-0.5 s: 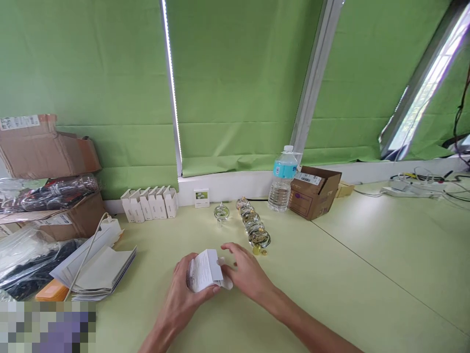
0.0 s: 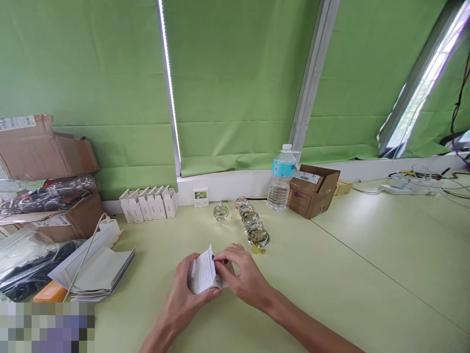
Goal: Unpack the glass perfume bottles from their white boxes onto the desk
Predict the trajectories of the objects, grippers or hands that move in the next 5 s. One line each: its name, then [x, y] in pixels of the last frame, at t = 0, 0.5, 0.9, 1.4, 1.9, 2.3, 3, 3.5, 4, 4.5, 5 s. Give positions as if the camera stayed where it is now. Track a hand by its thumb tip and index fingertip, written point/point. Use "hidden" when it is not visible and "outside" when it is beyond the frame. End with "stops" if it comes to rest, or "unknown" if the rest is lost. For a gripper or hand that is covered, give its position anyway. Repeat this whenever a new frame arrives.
white perfume box: [204, 273] [202, 273] [206, 275] [207, 280] [207, 280] [209, 280] [209, 274] [208, 269] [198, 266] [180, 263] [180, 263]
round pink glass perfume bottle: hidden hidden hidden hidden hidden hidden hidden hidden [228, 247] [231, 252] [216, 278]
gold perfume cap: hidden hidden hidden hidden hidden hidden [233, 266] [238, 253] [246, 241] [248, 241] [230, 265]
white cardboard insert: hidden hidden hidden hidden hidden hidden hidden hidden [217, 252] [201, 241] [201, 241]
right hand: [217, 264]/[212, 268] [217, 278]/[214, 276] [219, 279]/[216, 276] [221, 289]/[222, 293] [219, 289]/[217, 290] [218, 289]/[218, 291] [217, 281]/[218, 274] [228, 263]/[224, 258] [234, 250]/[232, 249] [242, 246]/[245, 248] [226, 271]/[231, 273]

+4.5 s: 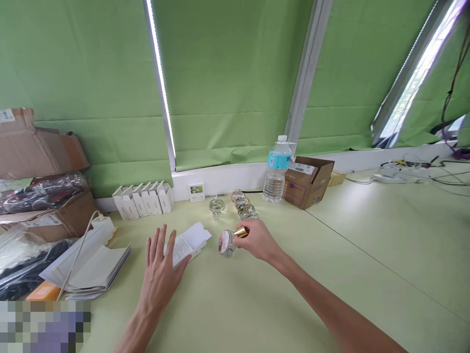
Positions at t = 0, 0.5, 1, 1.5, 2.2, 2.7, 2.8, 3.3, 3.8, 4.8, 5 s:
round pink glass perfume bottle: [227, 244] [212, 270] [208, 277] [210, 263] [208, 263] [209, 264] [210, 263] [210, 263] [199, 256] [221, 231] [218, 224]
gold perfume cap: [241, 232] [221, 257] [217, 256] [227, 242] [225, 259] stops
small gold spray nozzle: hidden hidden hidden [210, 251] [208, 250] [210, 252] [211, 249] [233, 253] [230, 255] [223, 261] [223, 261]
left hand: [188, 256]/[178, 232] [216, 283]/[217, 260] [212, 279]/[219, 261] [209, 270]/[211, 255] [207, 268]/[209, 256] [210, 269]/[212, 255] [210, 270]/[212, 255] [206, 269]/[208, 255] [197, 261]/[195, 248] [207, 264]/[205, 262] [205, 265]/[205, 264]
right hand: [238, 238]/[241, 240] [222, 263]/[227, 264] [217, 262]/[218, 257] [227, 248]/[226, 243] [227, 251]/[220, 248] [213, 255]/[210, 251] [217, 250]/[213, 245] [240, 253]/[235, 254] [230, 266]/[226, 273] [226, 235]/[224, 226] [223, 229]/[221, 222]

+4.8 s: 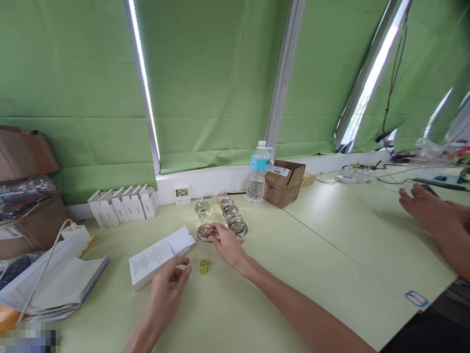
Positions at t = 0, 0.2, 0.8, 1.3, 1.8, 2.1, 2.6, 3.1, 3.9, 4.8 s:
white perfume box: [151, 262] [151, 262] [151, 262] [151, 262] [151, 262] [151, 262] [151, 262] [151, 262] [159, 257] [152, 281]
round pink glass perfume bottle: [206, 232] [204, 226] [204, 215] stops
gold perfume cap: [203, 267] [203, 267] [203, 267] [203, 265] [201, 236] [200, 225] stops
small gold spray nozzle: [208, 263] [208, 263] [208, 263] [208, 263] [208, 263] [208, 263] [208, 243] [208, 228] hidden hidden
white cardboard insert: [181, 240] [181, 240] [181, 240] [181, 240] [181, 240] [181, 240] [181, 240] [181, 240] [183, 237] [170, 245]
left hand: [192, 267]/[191, 265] [190, 268]/[190, 266] [190, 269]/[189, 269] [189, 269]/[189, 269] [190, 270]/[189, 271] [189, 271]/[189, 271] [189, 271]/[189, 271] [188, 270]/[189, 270] [164, 266]/[154, 245] [168, 259]/[163, 240]
right hand: [212, 236]/[210, 228] [209, 231]/[207, 224] [210, 220]/[209, 210] [202, 269]/[200, 264] [204, 226]/[201, 225] [206, 231]/[206, 235] [209, 254]/[206, 250] [210, 236]/[206, 233] [197, 234]/[192, 238] [193, 236]/[184, 230]

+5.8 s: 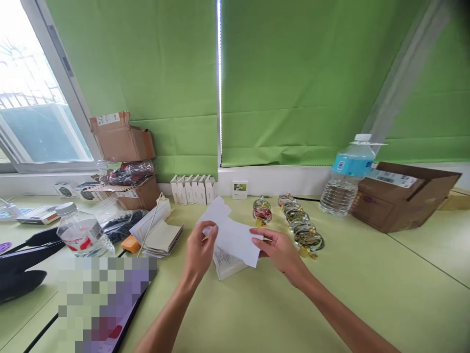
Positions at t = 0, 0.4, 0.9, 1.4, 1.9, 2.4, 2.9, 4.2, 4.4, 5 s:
white perfume box: [228, 264] [228, 264] [228, 264] [228, 264] [228, 264] [228, 264] [228, 264] [239, 240] [231, 229] [219, 191]
white cardboard insert: [231, 234] [198, 221] [159, 216] [148, 213] [160, 222] [162, 231] stops
left hand: [219, 231]/[216, 225] [193, 230]/[191, 216] [157, 226]/[153, 215] [143, 225]/[142, 212] [154, 227]/[163, 217] [157, 229]/[159, 219] [192, 225]/[193, 219] [232, 242]/[235, 240] [223, 236]/[226, 237] [214, 231]/[218, 242]
right hand: [252, 238]/[249, 231] [251, 238]/[245, 226] [254, 234]/[249, 231] [252, 237]/[246, 237] [250, 240]/[244, 242] [251, 241]/[245, 243] [251, 242]/[248, 239] [241, 251]/[238, 238] [234, 241]/[234, 230] [219, 208]/[222, 205]

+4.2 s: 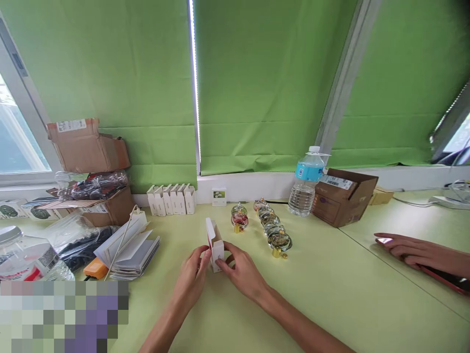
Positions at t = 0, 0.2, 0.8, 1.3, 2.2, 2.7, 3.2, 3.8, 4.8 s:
white perfume box: [215, 249] [209, 239] [198, 199] stops
white perfume box with green picture: [219, 196] [219, 196] [219, 196] [217, 193] [209, 223] [222, 267] [227, 273] [232, 271] [231, 269]
left hand: [209, 252]/[213, 250] [200, 247]/[204, 247] [192, 242]/[197, 253] [195, 243]/[197, 256] [197, 244]/[196, 249] [230, 292]/[219, 253] [231, 293]/[222, 259] [234, 292]/[223, 259] [239, 287]/[227, 258]
right hand: [218, 260]/[215, 247] [212, 250]/[212, 239] [199, 217]/[202, 213] [212, 205]/[212, 195] [217, 226]/[209, 222] [235, 261]/[230, 246] [242, 274]/[234, 251] [251, 271]/[235, 257] [247, 271]/[233, 264]

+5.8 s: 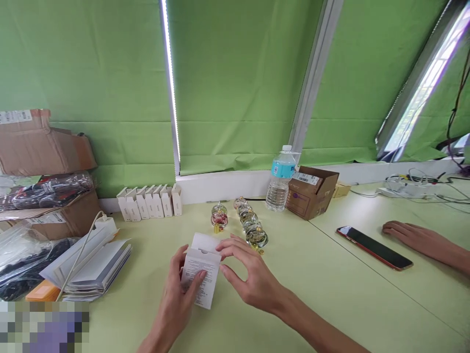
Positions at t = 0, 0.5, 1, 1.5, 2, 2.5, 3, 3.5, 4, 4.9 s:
white perfume box with green picture: [201, 276] [201, 272] [208, 274] [217, 279] [214, 276] [211, 269] [209, 267] [207, 265] [204, 260] [188, 244]
clear glass perfume bottle with silver cap: hidden [201, 270] [212, 270] hidden hidden hidden hidden hidden [220, 263] [224, 273]
left hand: [200, 270]/[188, 249] [201, 282]/[197, 266] [202, 285]/[200, 270] [204, 288]/[207, 278] [209, 291]/[212, 275] [213, 291]/[218, 280] [211, 291]/[215, 288] [209, 286]/[215, 280] [200, 275]/[203, 257] [181, 253]/[175, 244]
right hand: [224, 268]/[219, 262] [223, 277]/[214, 276] [225, 265]/[223, 274] [220, 280]/[227, 282] [216, 282]/[222, 282] [226, 279]/[225, 285] [222, 274]/[221, 280] [219, 272]/[219, 279] [227, 264]/[230, 268] [235, 268]/[241, 270]

